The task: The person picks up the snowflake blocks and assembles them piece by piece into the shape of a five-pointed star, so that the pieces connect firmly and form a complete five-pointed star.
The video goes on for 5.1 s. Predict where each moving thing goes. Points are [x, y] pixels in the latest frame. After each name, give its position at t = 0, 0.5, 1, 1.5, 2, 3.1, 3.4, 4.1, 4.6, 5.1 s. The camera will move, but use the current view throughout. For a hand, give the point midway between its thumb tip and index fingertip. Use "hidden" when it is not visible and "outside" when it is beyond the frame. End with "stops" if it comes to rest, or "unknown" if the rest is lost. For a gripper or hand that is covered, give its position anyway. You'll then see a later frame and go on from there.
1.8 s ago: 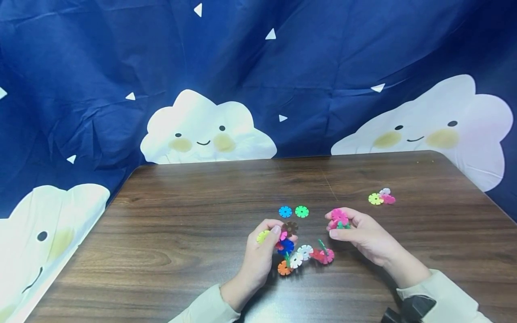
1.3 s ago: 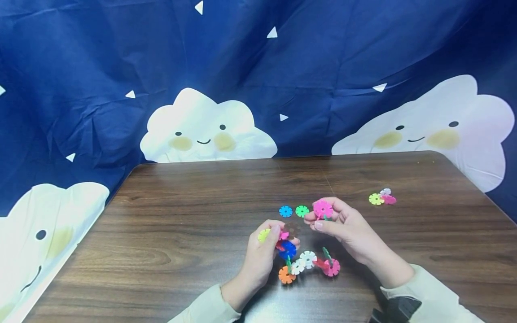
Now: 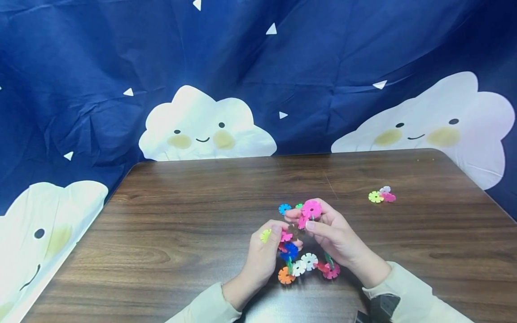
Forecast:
multicolored snowflake block assembly: [294, 256] [293, 253] [294, 255] [297, 259] [293, 254] [282, 234] [280, 228] [284, 226] [289, 227] [289, 238]
pink and green snowflake block cluster: [309, 214] [308, 214] [310, 220] [310, 223] [306, 216] [280, 191] [272, 185] [273, 184] [271, 195] [265, 215]
left hand: [292, 227] [295, 230] [298, 233] [300, 235] [295, 229] [274, 211] [268, 207] [272, 207] [272, 217] [277, 214]
right hand: [309, 217] [309, 216] [311, 218] [312, 222] [304, 214] [327, 196] [328, 206] [293, 225] [294, 234] [300, 245]

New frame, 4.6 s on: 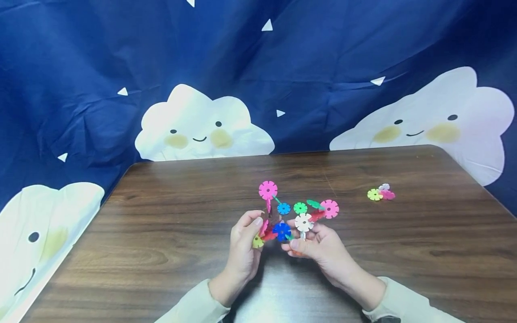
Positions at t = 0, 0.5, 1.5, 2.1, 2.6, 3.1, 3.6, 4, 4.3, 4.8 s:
multicolored snowflake block assembly: [287, 227] [288, 238] [285, 238] [291, 247] [293, 246] stops
pink and green snowflake block cluster: [269, 195] [263, 215] [257, 217] [264, 223] stops
light green snowflake block: [300, 208] [300, 208] [300, 208] [300, 209] [299, 209] [301, 207] [310, 211] [316, 202] [319, 196] [304, 214]
left hand: [270, 217] [275, 214] [270, 215] [277, 221] [280, 223] [280, 221] [279, 219] [283, 223] stops
right hand: [293, 234] [298, 245] [315, 234] [306, 208] [304, 209] [307, 207] [314, 207] [322, 199] [324, 195] [311, 212]

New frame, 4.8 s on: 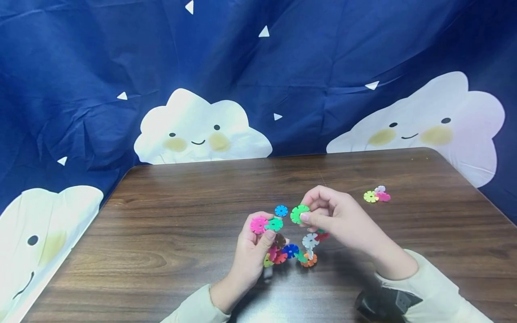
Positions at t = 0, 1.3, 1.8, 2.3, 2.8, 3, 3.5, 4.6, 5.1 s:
light green snowflake block: [300, 214] [291, 227] [293, 228] [293, 227] [292, 228] [292, 228] [292, 227] [290, 228] [286, 228]
left hand: [279, 224] [284, 228] [286, 230] [287, 229] [287, 230] [287, 230] [288, 229] [291, 228] [287, 227]
right hand: [307, 213] [298, 226] [300, 228] [300, 228] [299, 229] [299, 230] [298, 229] [295, 230] [333, 202]

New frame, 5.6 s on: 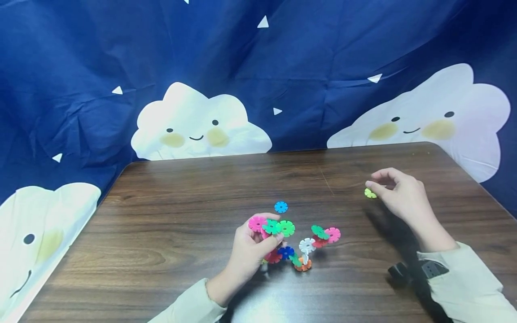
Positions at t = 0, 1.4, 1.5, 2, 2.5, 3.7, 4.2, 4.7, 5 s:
yellow, white and pink snowflake block cluster: [372, 192] [376, 187] [377, 187] [367, 180] [333, 188] [296, 217] [299, 216] [299, 218] [295, 218]
right hand: [376, 180] [378, 186] [379, 186] [367, 178] [328, 188] [298, 217] [297, 216] [300, 221] [300, 224]

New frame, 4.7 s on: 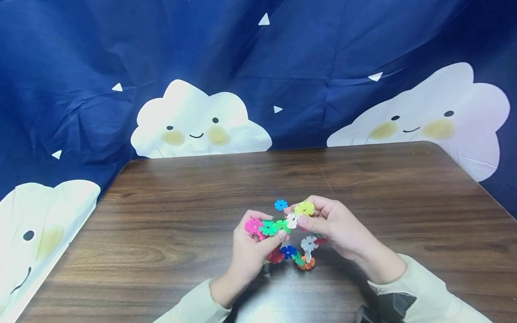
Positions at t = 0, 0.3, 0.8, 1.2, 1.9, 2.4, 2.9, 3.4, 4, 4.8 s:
multicolored snowflake block assembly: [288, 247] [286, 247] [288, 247] [287, 243] [282, 235] [284, 231] [285, 230] [290, 241] [292, 247] [283, 241]
pink and green snowflake block cluster: [260, 228] [259, 229] [259, 228] [256, 225] [249, 222] [248, 220] [248, 220] [255, 252] [262, 265] [258, 259]
light green snowflake block: [283, 227] [281, 229] [280, 227] [277, 222] [269, 219] [270, 216] [267, 215] [270, 239] [271, 250] [264, 243]
yellow, white and pink snowflake block cluster: [301, 214] [297, 215] [297, 214] [294, 210] [285, 207] [286, 202] [281, 197] [274, 216] [268, 226] [256, 220]
left hand: [285, 226] [282, 228] [283, 226] [280, 223] [273, 220] [273, 217] [269, 216] [269, 227] [279, 234] [269, 226]
right hand: [300, 218] [300, 222] [297, 221] [293, 210] [327, 194] [305, 223] [299, 239] [313, 250] [312, 256] [314, 225]

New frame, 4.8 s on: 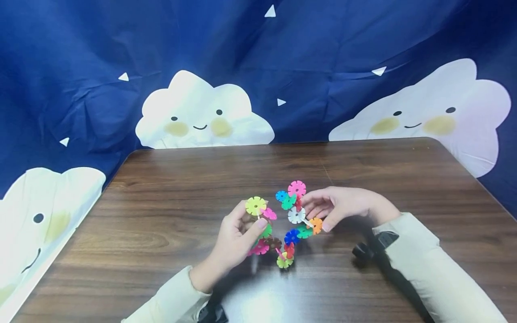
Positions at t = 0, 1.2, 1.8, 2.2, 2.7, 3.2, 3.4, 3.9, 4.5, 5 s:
multicolored snowflake block assembly: [285, 229] [296, 232] [293, 226] [293, 225] [296, 230] [296, 225] [294, 226] [290, 224] stops
pink and green snowflake block cluster: [260, 246] [269, 250] [266, 246] [266, 245] [267, 247] [271, 244] [272, 242] [273, 240] [280, 241] [279, 245]
light green snowflake block: [267, 231] [276, 235] [272, 231] [272, 229] [274, 231] [277, 227] [278, 226] [279, 224] [287, 223] [286, 224]
yellow, white and pink snowflake block cluster: [259, 209] [269, 214] [264, 209] [265, 209] [266, 210] [268, 207] [268, 206] [268, 206] [274, 209] [273, 214]
light blue snowflake block: [281, 196] [282, 196] [288, 191] [299, 184] [318, 172] [312, 192] [305, 201] [297, 207] stops
left hand: [272, 214] [282, 217] [276, 213] [278, 213] [278, 213] [280, 210] [280, 209] [280, 209] [287, 211] [289, 215]
right hand: [315, 216] [288, 197] [301, 191] [309, 190] [320, 171] [313, 194] [307, 203] [300, 210] stops

